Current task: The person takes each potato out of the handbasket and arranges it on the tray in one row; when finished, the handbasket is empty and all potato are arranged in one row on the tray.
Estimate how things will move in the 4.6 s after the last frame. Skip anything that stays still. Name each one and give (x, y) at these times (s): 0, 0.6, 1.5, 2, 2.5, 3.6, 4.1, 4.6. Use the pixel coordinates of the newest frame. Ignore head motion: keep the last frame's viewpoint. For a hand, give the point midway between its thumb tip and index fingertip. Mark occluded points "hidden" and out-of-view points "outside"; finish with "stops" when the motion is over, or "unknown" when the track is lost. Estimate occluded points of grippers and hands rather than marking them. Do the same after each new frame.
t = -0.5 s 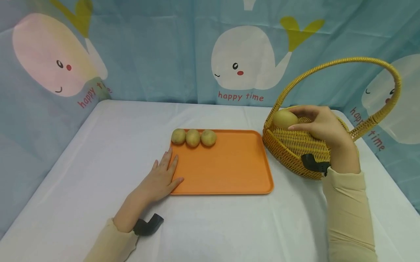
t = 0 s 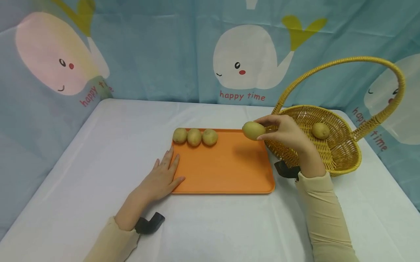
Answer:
yellow potato: (253, 130) (231, 135) (229, 136) (225, 137) stops
right hand: (252, 131) (228, 136) (232, 134) (228, 136) (228, 137) (229, 136) (239, 126) (266, 118)

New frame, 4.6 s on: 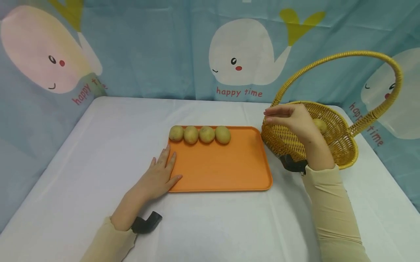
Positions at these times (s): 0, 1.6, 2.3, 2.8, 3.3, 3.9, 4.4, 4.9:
yellow potato: (319, 127) (318, 127) (308, 128) (311, 127) (308, 114) (301, 110) (275, 119) (249, 129)
right hand: (263, 115) (315, 115) (306, 124) (309, 124) (307, 113) (300, 109) (272, 118) (246, 127)

